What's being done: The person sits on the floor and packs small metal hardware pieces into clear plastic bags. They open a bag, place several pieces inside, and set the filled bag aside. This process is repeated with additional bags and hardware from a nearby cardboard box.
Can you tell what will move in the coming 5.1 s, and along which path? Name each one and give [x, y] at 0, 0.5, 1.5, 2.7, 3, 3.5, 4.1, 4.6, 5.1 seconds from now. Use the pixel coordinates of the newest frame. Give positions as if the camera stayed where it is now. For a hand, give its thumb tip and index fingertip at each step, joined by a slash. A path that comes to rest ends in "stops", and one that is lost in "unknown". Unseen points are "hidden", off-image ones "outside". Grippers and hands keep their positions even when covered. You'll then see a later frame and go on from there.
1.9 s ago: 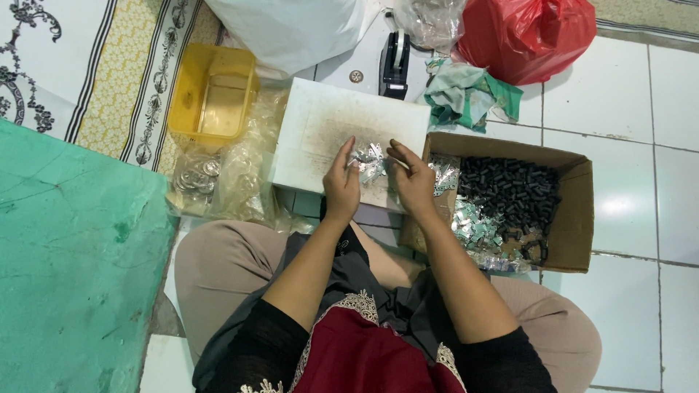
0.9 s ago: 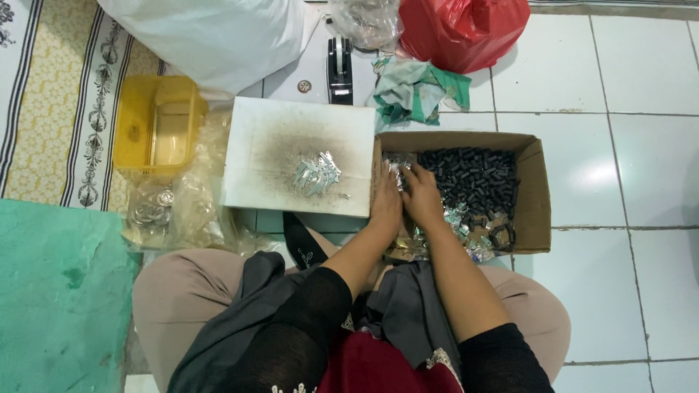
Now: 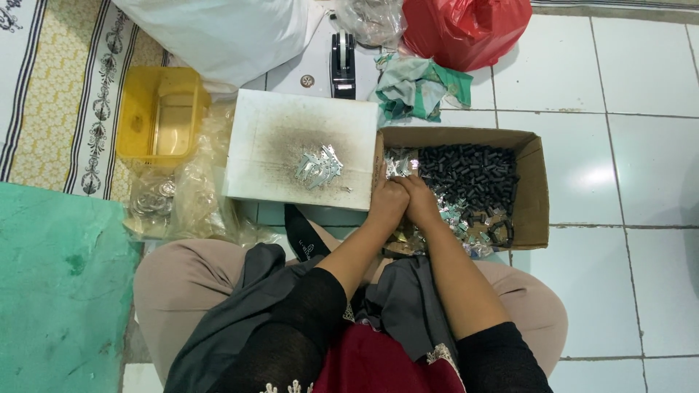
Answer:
bunch of silver metal pieces: [398, 176] [401, 183] [342, 175] hidden hidden hidden hidden hidden hidden
left hand: [395, 188]/[396, 186] [401, 188]/[401, 176] [340, 183]/[332, 164] [408, 215]/[410, 208] [398, 221]/[394, 201] [391, 206]/[390, 213] [403, 205]/[396, 190] [397, 201]/[396, 195] [399, 201]/[401, 192]
right hand: [398, 191]/[391, 179] [403, 190]/[407, 184] [352, 180]/[356, 165] [411, 195]/[406, 183] [398, 199]/[408, 174] [390, 201]/[396, 184] [397, 198]/[399, 177] [393, 197]/[394, 191] [397, 194]/[397, 184]

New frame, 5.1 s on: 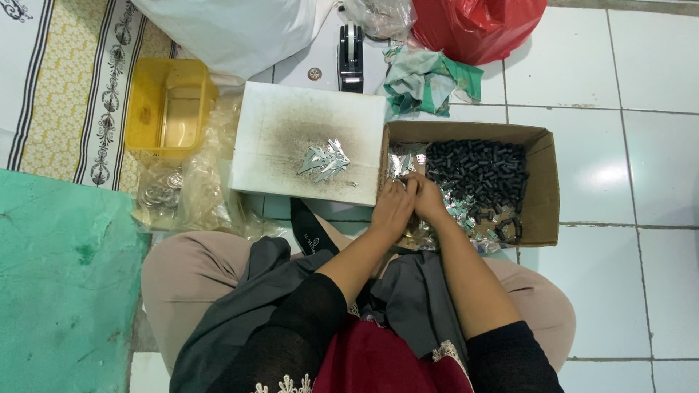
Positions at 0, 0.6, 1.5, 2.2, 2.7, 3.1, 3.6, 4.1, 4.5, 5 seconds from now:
bunch of silver metal pieces: [404, 180] [414, 178] [403, 183] [416, 189] [387, 180] [327, 168] hidden hidden hidden hidden
left hand: [405, 196]/[408, 187] [409, 193]/[418, 175] [398, 201]/[400, 187] [410, 196]/[409, 189] [388, 182]/[385, 177] [330, 181]/[323, 169] [360, 189]/[368, 176] [399, 202]/[398, 197] [403, 198]/[400, 199] [403, 200]/[402, 206]
right hand: [403, 189]/[404, 179] [411, 187]/[412, 173] [403, 194]/[404, 191] [416, 189]/[425, 174] [389, 173]/[395, 172] [328, 169]/[334, 171] [385, 167]/[388, 152] [413, 211]/[412, 197] [410, 209]/[413, 203] [412, 203]/[411, 197]

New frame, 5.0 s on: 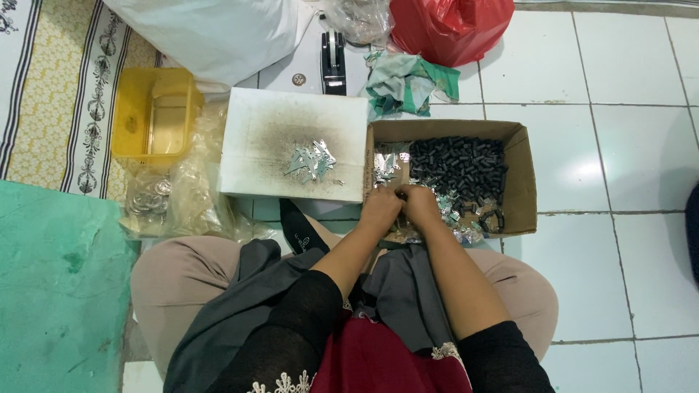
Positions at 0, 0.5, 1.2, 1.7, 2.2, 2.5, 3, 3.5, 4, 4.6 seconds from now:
bunch of silver metal pieces: [399, 191] [399, 177] [320, 163] [311, 161] hidden hidden hidden hidden hidden hidden
left hand: [390, 197]/[389, 202] [399, 179]/[395, 175] [323, 170]/[314, 161] [294, 162]/[283, 140] [385, 204]/[388, 203] [375, 204]/[377, 207] [383, 200]/[382, 191] [387, 200]/[387, 187] [385, 198]/[384, 197] [398, 183]/[393, 185]
right hand: [398, 199]/[398, 194] [401, 179]/[404, 173] [318, 175]/[325, 159] [337, 159]/[332, 142] [392, 199]/[391, 191] [389, 203]/[390, 196] [388, 207]/[393, 203] [387, 204]/[392, 202] [386, 204]/[389, 202] [401, 184]/[405, 178]

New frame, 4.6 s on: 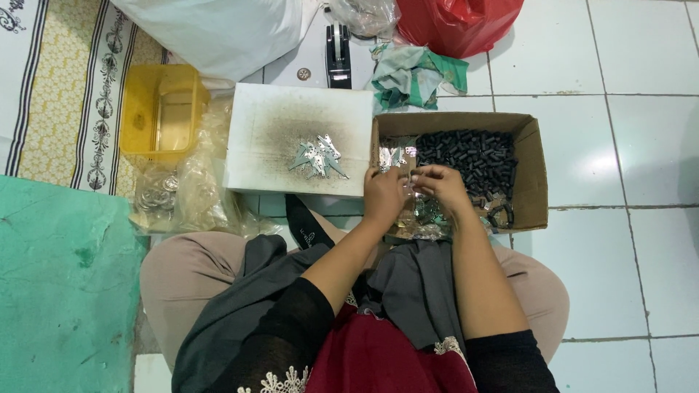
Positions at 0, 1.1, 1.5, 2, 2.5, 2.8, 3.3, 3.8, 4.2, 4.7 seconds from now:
bunch of silver metal pieces: [406, 179] [391, 163] [336, 147] [303, 152] hidden hidden hidden hidden hidden hidden
bunch of silver metal pieces: hidden hidden hidden hidden hidden hidden [389, 176] [393, 182] [402, 188] [400, 182]
left hand: [405, 178]/[400, 180] [391, 168]/[383, 153] [339, 151]/[324, 138] [293, 148]/[279, 138] [367, 170]/[370, 159] [387, 204]/[391, 200] [382, 200]/[384, 198] [388, 198]/[391, 195] [397, 196]/[396, 193] [396, 187]/[397, 183]
right hand: [409, 178]/[413, 172] [393, 173]/[401, 159] [339, 157]/[347, 142] [310, 151]/[307, 134] [388, 157]/[385, 144] [396, 200]/[396, 187] [387, 199]/[392, 197] [397, 200]/[395, 197] [404, 197]/[402, 189] [401, 185]/[406, 178]

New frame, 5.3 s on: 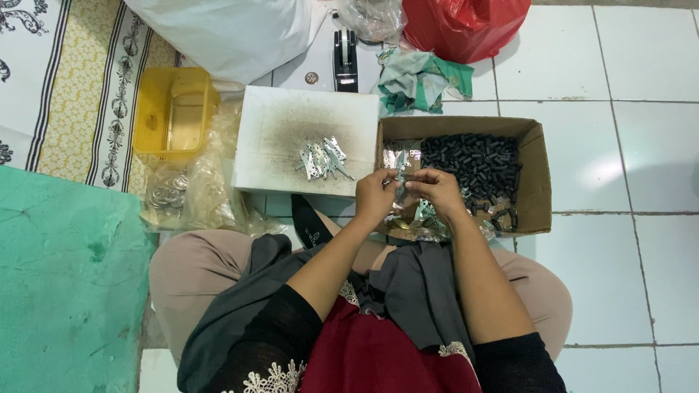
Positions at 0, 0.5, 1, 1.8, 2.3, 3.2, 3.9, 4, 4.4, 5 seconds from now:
bunch of silver metal pieces: [401, 178] [398, 173] [357, 168] [312, 156] hidden hidden hidden hidden hidden hidden
small clear plastic bag: hidden hidden hidden hidden hidden [204, 170] [192, 163] [186, 157] [240, 173] [228, 181]
left hand: [397, 181]/[396, 174] [393, 178]/[389, 167] [356, 169]/[351, 158] [292, 144]/[287, 128] [203, 182]/[198, 171] [201, 192]/[195, 187] [183, 190]/[179, 186] [175, 190]/[169, 184] [206, 197]/[205, 187] [266, 195]/[247, 182]
right hand: [404, 185]/[411, 178] [403, 177]/[413, 168] [360, 165]/[369, 156] [330, 146]/[327, 137] [247, 177]/[241, 167] [214, 196]/[206, 184] [215, 194]/[200, 183] [218, 195]/[202, 183] [267, 142]/[261, 140] [273, 192]/[278, 187]

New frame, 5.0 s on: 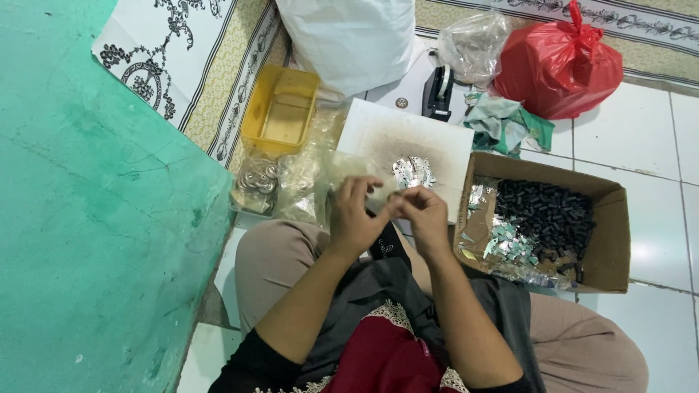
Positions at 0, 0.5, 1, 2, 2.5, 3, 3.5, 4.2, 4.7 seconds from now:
small clear plastic bag: [352, 181] [356, 184] [383, 197] [370, 200] [387, 191] [365, 178] [352, 168] [379, 179] [379, 179]
left hand: [393, 200]/[380, 185] [386, 212]/[379, 206] [368, 204]/[367, 192] [362, 202]/[353, 182] [380, 207]/[388, 212] [354, 175]/[361, 182] [339, 167]/[347, 161] [373, 178]/[373, 166] [370, 179]/[372, 166]
right hand: [390, 200]/[395, 196] [387, 213]/[395, 212] [393, 215]/[396, 205] [380, 208]/[386, 181] [389, 189]/[408, 162] [372, 197]/[365, 193] [420, 185]/[419, 177] [403, 190]/[407, 182] [422, 178]/[423, 171]

